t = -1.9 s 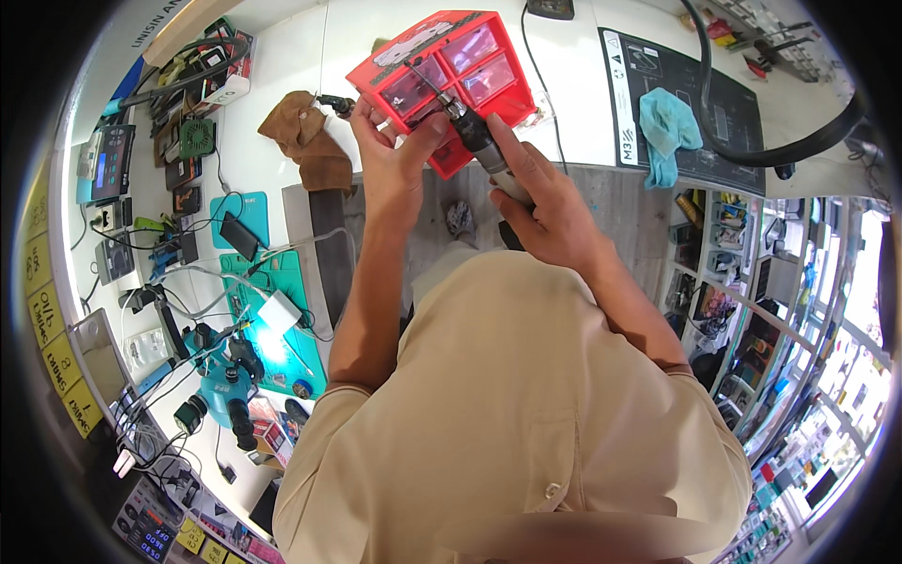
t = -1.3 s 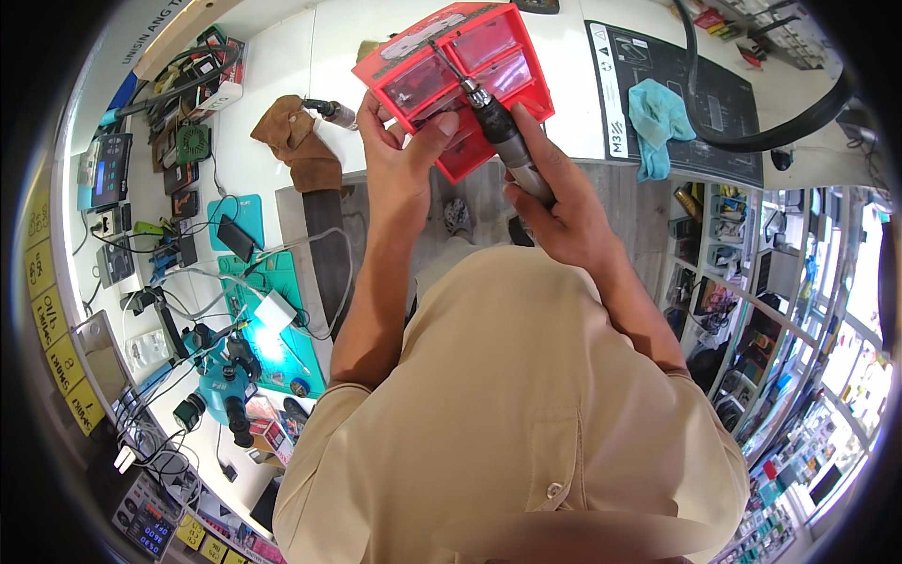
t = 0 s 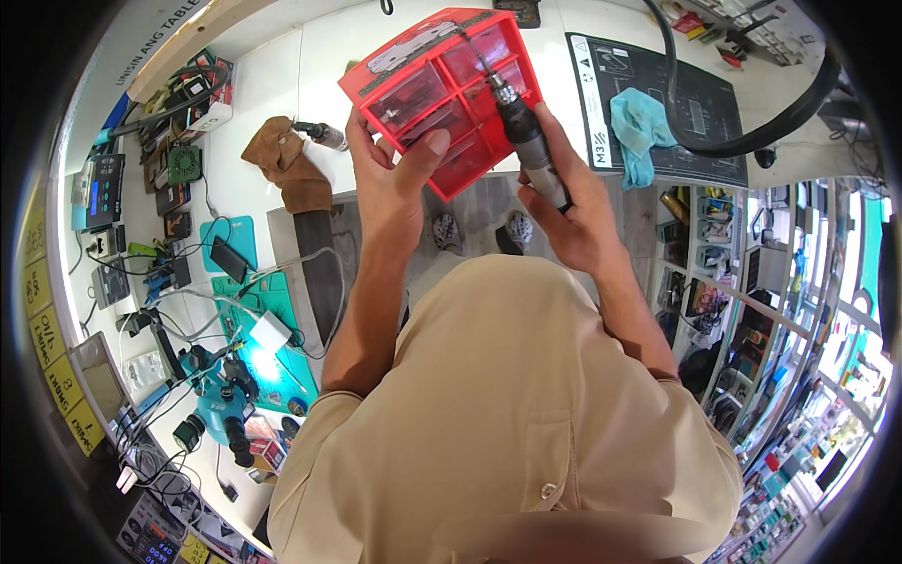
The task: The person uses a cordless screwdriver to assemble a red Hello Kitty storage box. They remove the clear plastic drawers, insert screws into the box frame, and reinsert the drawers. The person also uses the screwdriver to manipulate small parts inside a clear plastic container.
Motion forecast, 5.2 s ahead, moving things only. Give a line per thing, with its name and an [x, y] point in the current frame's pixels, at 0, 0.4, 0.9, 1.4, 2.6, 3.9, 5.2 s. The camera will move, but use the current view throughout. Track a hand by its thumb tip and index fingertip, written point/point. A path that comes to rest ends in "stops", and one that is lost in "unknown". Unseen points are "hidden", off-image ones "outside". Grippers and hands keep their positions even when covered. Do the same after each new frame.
red Hello Kitty drawer box: [445, 96] [445, 84] [421, 83] [377, 61] [393, 64] [238, 54] outside
gray and black electric screwdriver: [527, 138] [498, 166] [564, 141] [510, 194] [515, 149] [443, 127] [567, 42]
left hand: [446, 132]/[380, 87] [444, 121]/[377, 86] [410, 115]/[363, 81] [356, 83]/[323, 64] [365, 88]/[352, 55] [133, 165]/[196, 58] [128, 268]/outside
right hand: [530, 193]/[537, 106] [521, 218]/[509, 132] [544, 202]/[569, 106] [528, 233]/[511, 167] [516, 178]/[523, 124] [461, 166]/[465, 93] [531, 77]/[639, 19]

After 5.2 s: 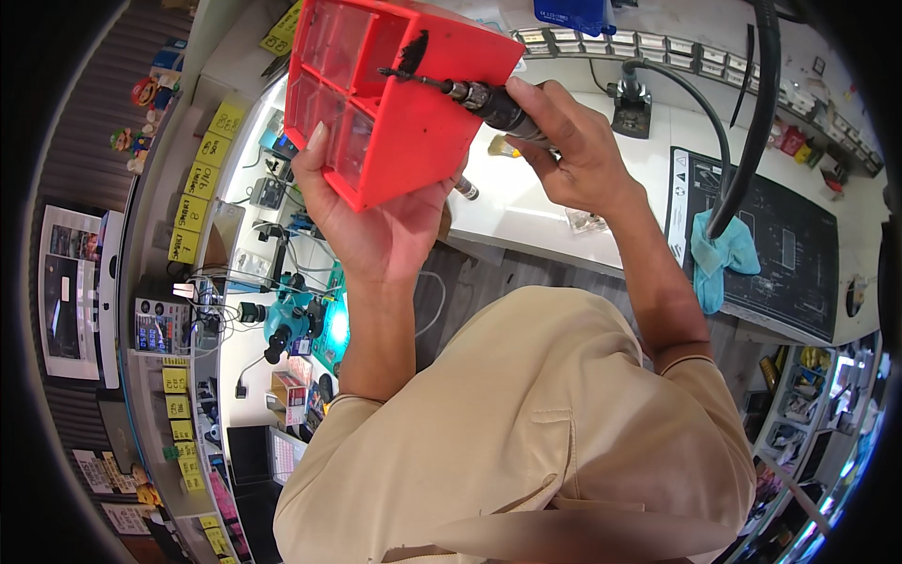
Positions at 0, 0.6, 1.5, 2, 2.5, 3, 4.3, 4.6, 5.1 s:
red Hello Kitty drawer box: [392, 96] [392, 105] [395, 103] [398, 102] [403, 99] [403, 103] [393, 136] [387, 155] [364, 151]
gray and black electric screwdriver: [505, 111] [512, 112] [510, 115] [544, 104] [531, 120] [548, 104] [512, 207] [508, 197] [471, 206]
left hand: [310, 129]/[370, 76] [310, 146]/[374, 89] [316, 142]/[380, 94] [315, 140]/[385, 89] [320, 139]/[387, 90] [319, 145]/[385, 96] [351, 142]/[343, 110] [337, 130]/[325, 122] [390, 163]/[312, 160]
right hand: [521, 142]/[489, 85] [520, 143]/[500, 83] [525, 144]/[500, 89] [540, 141]/[532, 73] [545, 147]/[519, 89] [549, 137]/[540, 71] [559, 243]/[495, 187] [572, 225]/[494, 179] [550, 243]/[472, 190]

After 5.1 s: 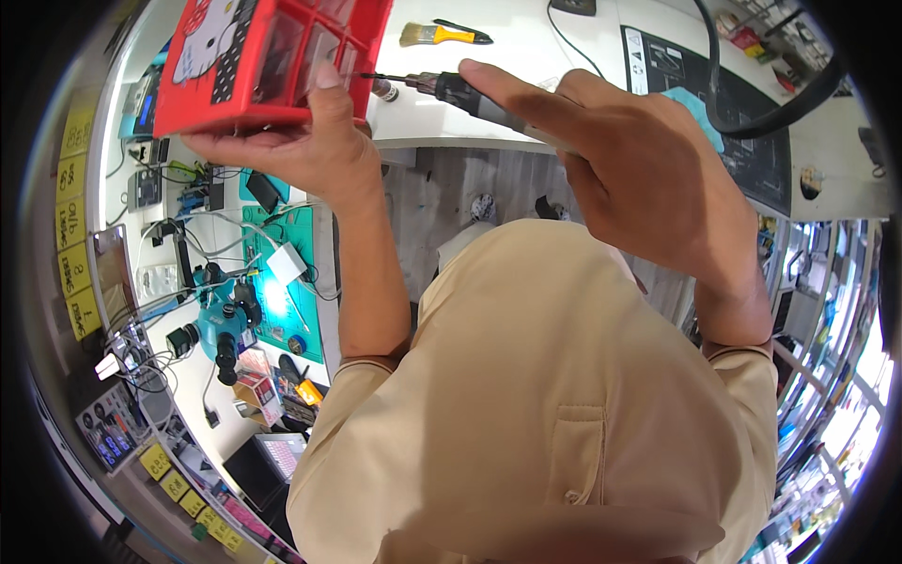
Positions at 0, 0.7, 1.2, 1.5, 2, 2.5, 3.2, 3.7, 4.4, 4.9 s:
red Hello Kitty drawer box: [271, 56] [286, 44] [307, 43] [415, 39] [431, 65] [455, 83] [458, 78] [447, 75] stops
gray and black electric screwdriver: [479, 103] [481, 94] [563, 56] [493, 58] [493, 82] [506, 103] [511, 125] [486, 162] [493, 151] [492, 152]
left hand: [327, 59]/[184, 108] [300, 57]/[205, 79] [314, 58]/[251, 49] [441, 79]/[354, 58] [466, 110]/[385, 81] [471, 130]/[424, 87] [472, 122]/[413, 81] [458, 115]/[411, 75] stops
right hand: [599, 147]/[486, 80] [590, 142]/[483, 70] [560, 114]/[553, 72] [460, 89]/[476, 106] [462, 99]/[460, 107] [477, 115]/[478, 123] [489, 137]/[499, 137] [484, 190]/[496, 144] [497, 177]/[496, 131] [499, 181]/[494, 134]

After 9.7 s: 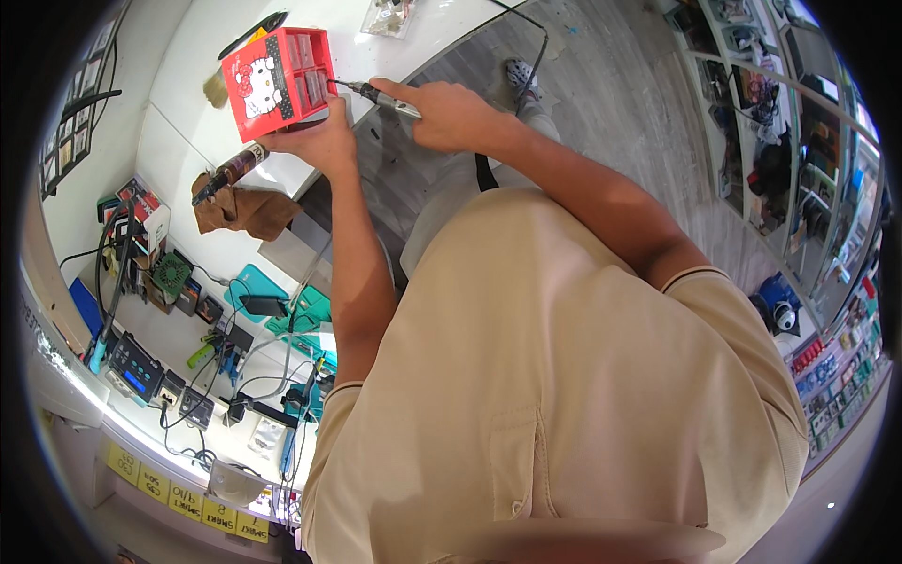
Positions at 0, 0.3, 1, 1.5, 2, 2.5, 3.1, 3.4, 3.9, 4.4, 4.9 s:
gray and black electric screwdriver: [392, 102] [388, 99] [374, 106] [373, 109] [376, 121] [398, 107] [474, 65] [776, 70] hidden hidden hidden
left hand: [336, 97]/[254, 120] [336, 96]/[256, 119] [337, 95]/[257, 119] [338, 94]/[254, 124] [338, 93]/[254, 124] [337, 95]/[255, 122] [341, 131]/[333, 116] [363, 75]/[358, 60] [386, 37]/[375, 26] [385, 16]/[375, 6] [372, 48]/[365, 43]
right hand: [429, 125]/[377, 84] [420, 128]/[379, 84] [403, 133]/[375, 83] [398, 137]/[376, 89] [385, 153]/[380, 96] [399, 138]/[401, 89] [502, 120]/[470, 46] [781, 99]/outside unknown

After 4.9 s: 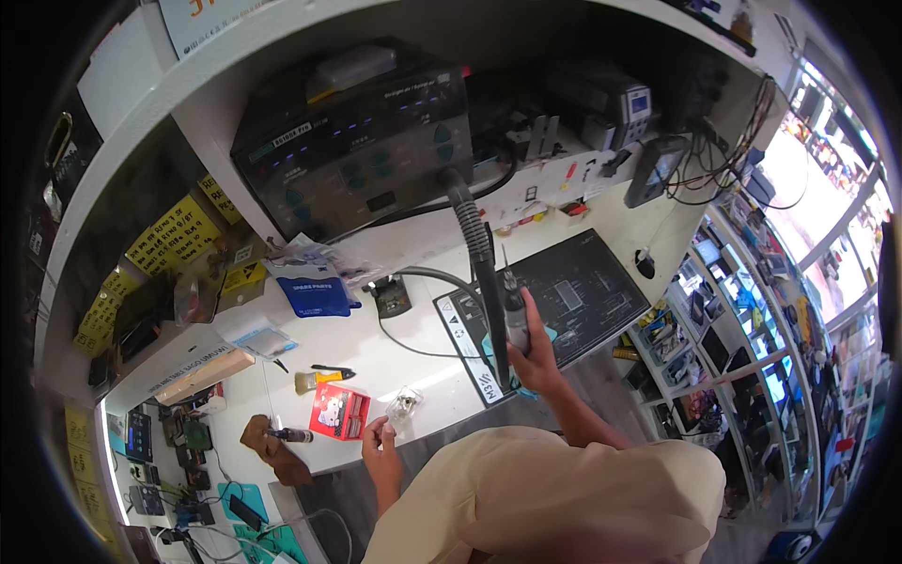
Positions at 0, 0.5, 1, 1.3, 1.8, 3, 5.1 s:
red Hello Kitty drawer box: [338, 412] [338, 412] [339, 409] [342, 405] [321, 412] [318, 407] [346, 429]
gray and black electric screwdriver: [514, 313] [570, 387] [427, 423] [417, 402] [386, 420] [359, 408] [363, 424]
left hand: [388, 424]/[386, 418] [351, 436]/[314, 442] [360, 434]/[310, 424] [357, 427]/[313, 408] [322, 440]/[297, 410] [305, 445]/[315, 438] [344, 448]/[351, 449]
right hand: [507, 332]/[533, 277] [571, 384]/[571, 383] [427, 445]/[438, 432] [401, 421]/[410, 406] [366, 437]/[378, 422] [344, 442]/[339, 390] [357, 451]/[354, 413]

